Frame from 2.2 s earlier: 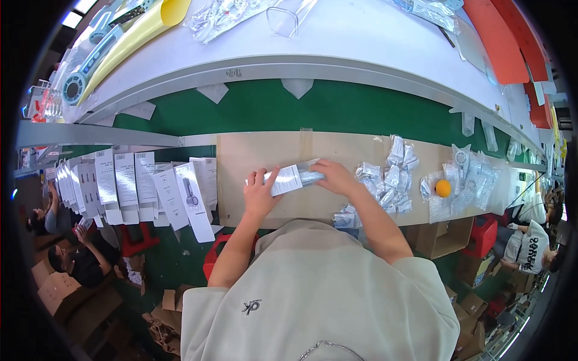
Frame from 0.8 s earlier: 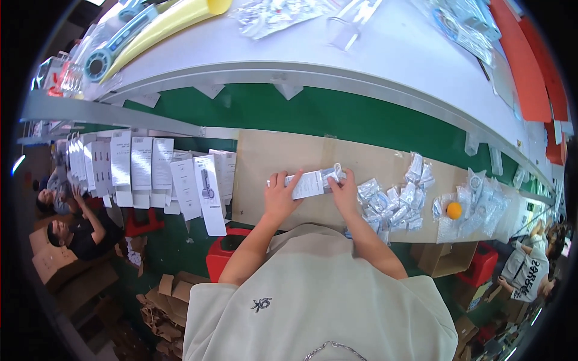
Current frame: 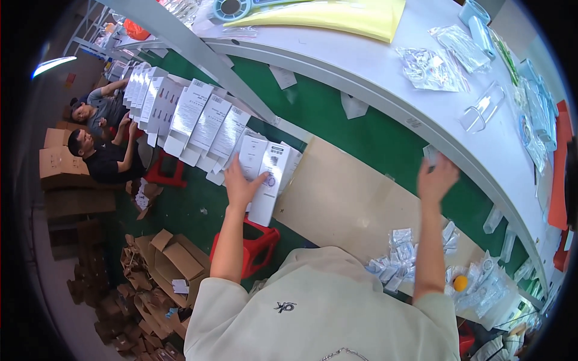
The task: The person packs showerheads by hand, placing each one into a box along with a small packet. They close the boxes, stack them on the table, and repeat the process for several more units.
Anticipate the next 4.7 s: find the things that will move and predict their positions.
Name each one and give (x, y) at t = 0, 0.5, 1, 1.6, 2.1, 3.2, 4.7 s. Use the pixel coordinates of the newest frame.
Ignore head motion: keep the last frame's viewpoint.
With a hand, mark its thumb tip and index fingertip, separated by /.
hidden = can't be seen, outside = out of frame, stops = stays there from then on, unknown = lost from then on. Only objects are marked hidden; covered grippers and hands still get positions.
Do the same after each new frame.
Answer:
white product box: (251, 158) (279, 173) (331, 216) (363, 232) (356, 226) (370, 216) (378, 217)
white product box: hidden (327, 185) (339, 194) (360, 209) (342, 200) (338, 209) (338, 209)
white product box: (269, 180) (359, 199) (347, 172) (342, 177) stops
bubble-wrapped showerhead: hidden hidden hidden hidden hidden (426, 211) (392, 208)
left hand: (264, 176)/(235, 155) (294, 183)/(273, 165) (326, 218)/(323, 213) (346, 234)/(353, 205) (334, 222)/(334, 195) (353, 234)/(373, 214) (359, 233)/(380, 219)
right hand: (417, 160)/(429, 152) (353, 203)/(369, 185) (356, 177)/(350, 165) (368, 241)/(374, 241) (358, 235)/(367, 230) (427, 206)/(434, 197) (395, 209)/(399, 204)

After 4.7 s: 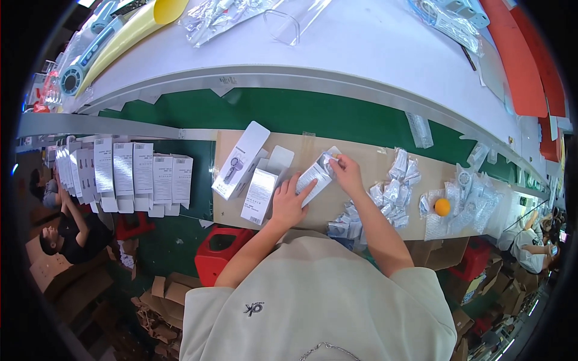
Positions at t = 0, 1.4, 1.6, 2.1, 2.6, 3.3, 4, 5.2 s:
white product box: (260, 193) (290, 182) (290, 182) (294, 186) (297, 185) (291, 186) hidden (372, 106)
white product box: (238, 164) (238, 164) (238, 164) (238, 164) (238, 164) (238, 164) (272, 177) (286, 185)
bubble-wrapped showerhead: (419, 129) (378, 130) (328, 170) (310, 168) (311, 172) hidden hidden hidden
bubble-wrapped showerhead: hidden (454, 145) (454, 145) (454, 145) (454, 145) (454, 145) hidden (309, 178)
left hand: (303, 203)/(315, 181) (289, 202)/(286, 176) (288, 202)/(287, 175) (288, 201)/(290, 175) (289, 203)/(289, 176) (289, 204)/(287, 178) (261, 196)/(259, 166) (275, 197)/(273, 169)
right hand: (330, 163)/(332, 156) (378, 137)/(385, 136) (348, 176)/(351, 170) (309, 169)/(308, 158) (394, 161)/(405, 151) (296, 186)/(297, 184) (428, 131)/(439, 132) (321, 183)/(310, 167)

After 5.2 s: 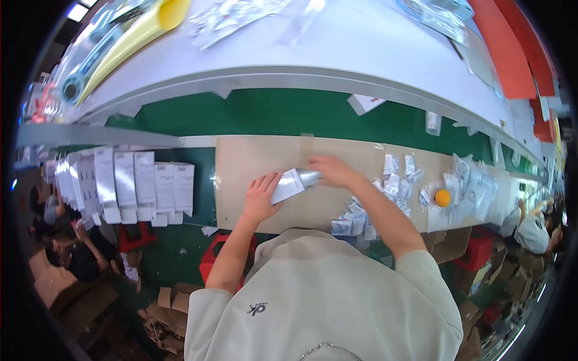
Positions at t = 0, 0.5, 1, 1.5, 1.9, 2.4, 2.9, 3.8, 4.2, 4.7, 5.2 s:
white product box: (286, 187) (288, 181) (290, 181) (268, 156) (246, 132) (216, 98) stops
white product box: (105, 179) (105, 179) (105, 179) (105, 179) (105, 179) (100, 185) (116, 166) (243, 141) (244, 144) (317, 192) (320, 183)
white product box: (125, 180) (125, 180) (125, 180) (125, 180) (125, 180) (125, 180) (130, 177) (251, 163) (256, 166) (289, 188) (289, 188)
white product box: (144, 178) (144, 178) (144, 178) (144, 178) (144, 178) (144, 178) (153, 178) (263, 184) (265, 188) (265, 195) (265, 195)
white product box: (164, 188) (164, 188) (164, 188) (164, 188) (164, 188) (164, 188) (171, 187) (263, 212) (263, 213) (241, 189) (241, 189)
white product box: (183, 187) (183, 187) (183, 187) (183, 187) (183, 187) (183, 187) (188, 192) (273, 230) (266, 234) (220, 192) (220, 192)
bubble-wrapped showerhead: hidden hidden hidden hidden hidden (296, 113) (296, 113) (296, 113) (296, 113) (296, 113) (331, 147)
small accessory packet: (410, 164) (406, 157) (301, 170) hidden hidden hidden hidden hidden hidden hidden hidden
left hand: (276, 200)/(273, 172) (276, 201)/(273, 175) (283, 200)/(279, 174) (271, 191)/(256, 171) (225, 225)/(209, 217) (115, 196)/(91, 203) (125, 180)/(104, 169) (242, 233)/(238, 233) (258, 240)/(256, 233) (238, 189)/(217, 178) (334, 212)/(329, 184)
right hand: (321, 183)/(308, 168) (398, 164)/(405, 150) (298, 180)/(297, 173) (273, 89)/(273, 83) (370, 102)/(374, 97) (365, 127)/(383, 119) (192, 187)/(199, 180) (291, 191)/(301, 178) (252, 166)/(249, 130) (314, 118)/(336, 114) (350, 157)/(353, 142)

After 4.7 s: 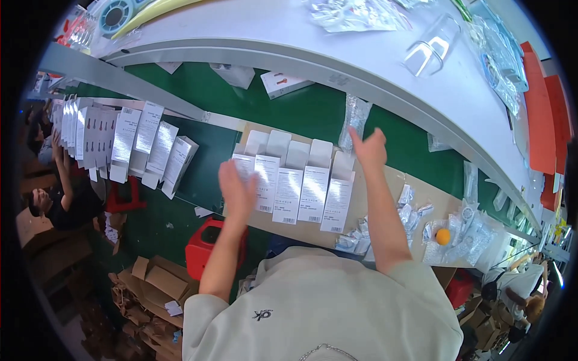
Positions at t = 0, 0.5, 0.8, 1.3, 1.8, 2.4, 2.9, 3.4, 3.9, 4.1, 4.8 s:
white product box: (313, 194) (313, 194) (313, 194) (313, 194) (313, 194) (313, 194) (313, 194) (318, 184) (340, 189) (345, 191) (344, 193)
bubble-wrapped showerhead: (354, 122) (374, 168) (380, 181) (368, 170) (366, 184) (361, 182) hidden hidden hidden hidden hidden
bubble-wrapped showerhead: hidden hidden hidden hidden hidden hidden hidden hidden (389, 152) (377, 152) (366, 152)
small accessory packet: hidden hidden hidden (407, 193) (398, 196) (377, 161) (351, 190) hidden hidden hidden hidden
left hand: (259, 181)/(239, 164) (346, 227)/(349, 199) (341, 233)/(352, 208) unknown
right hand: (354, 132)/(373, 134) (376, 179)/(381, 164) (374, 181)/(373, 168) (348, 180)/(353, 182) (395, 194)/(401, 184) (380, 173)/(384, 170) (350, 194)/(351, 193) (354, 92)/(361, 80) (378, 136)/(384, 122) (382, 144)/(384, 139) (380, 145)/(381, 140)

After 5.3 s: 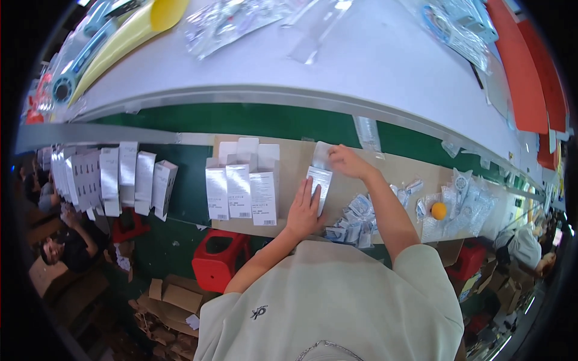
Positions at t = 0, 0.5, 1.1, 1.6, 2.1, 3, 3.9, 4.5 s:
white product box: (317, 186) (318, 190) (321, 190) (341, 178) hidden hidden hidden hidden
white product box: (263, 199) (263, 199) (263, 199) (263, 199) (265, 189) (288, 191) (301, 200) (297, 192)
bubble-wrapped showerhead: (368, 134) (368, 134) (368, 134) (368, 134) (368, 134) (317, 168) (323, 190) hidden
small accessory packet: (414, 187) (411, 181) (325, 169) hidden hidden hidden hidden hidden
small accessory packet: hidden hidden hidden hidden hidden hidden (358, 201) (311, 177)
left hand: (321, 213)/(320, 189) (317, 215)/(319, 190) (320, 215)/(320, 190) (314, 214)/(310, 190) (280, 210)/(265, 188) (287, 215)/(291, 191) (291, 221)/(304, 200) (296, 215)/(301, 193)
right hand: (333, 163)/(326, 157) (407, 178)/(411, 173) (325, 173)/(320, 161) (351, 156)/(355, 154) (346, 87)/(354, 75) (347, 171)/(340, 159) (360, 199)/(362, 189) (306, 185)/(308, 179)

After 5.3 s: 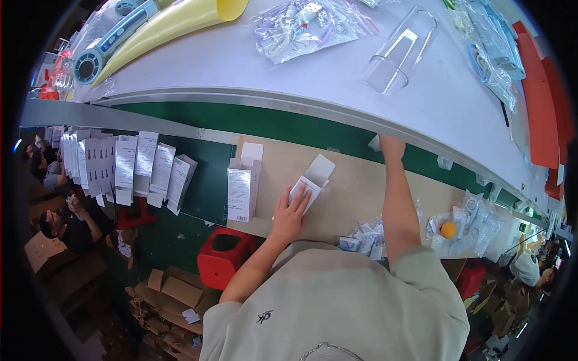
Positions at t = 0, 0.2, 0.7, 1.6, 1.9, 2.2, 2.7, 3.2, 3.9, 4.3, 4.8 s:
white product box: (375, 143) (358, 131) (307, 100) hidden hidden hidden hidden hidden hidden hidden hidden
white product box: (303, 193) (308, 195) (309, 200) (309, 195) (315, 182) (340, 124) (318, 106) (298, 91) stops
white product box: (239, 193) (239, 193) (239, 193) (239, 193) (239, 193) (252, 185) (307, 204) (309, 206) (311, 204) (312, 196) (356, 114)
bubble-wrapped showerhead: (360, 162) (349, 162) (342, 209) (332, 212) hidden hidden hidden hidden hidden hidden hidden
bubble-wrapped showerhead: (444, 162) (444, 162) (444, 162) (444, 162) (444, 162) (444, 162) (379, 160) hidden hidden hidden hidden
left hand: (303, 214)/(306, 192) (304, 216)/(313, 194) (304, 219)/(320, 203) (304, 218)/(317, 202) (290, 208)/(286, 189) (260, 201)/(244, 178) (298, 219)/(309, 197) (300, 217)/(316, 198) (302, 216)/(314, 195) (309, 210)/(307, 183) (134, 167)/(104, 167)
right hand: (377, 130)/(390, 123) (355, 183)/(366, 175) (347, 210)/(342, 199) (329, 186)/(332, 185) (331, 174)/(335, 175) (360, 110)/(361, 98) (370, 177)/(381, 170) (344, 206)/(338, 197) (340, 190)/(345, 184) (318, 193)/(321, 187) (350, 120)/(353, 108)

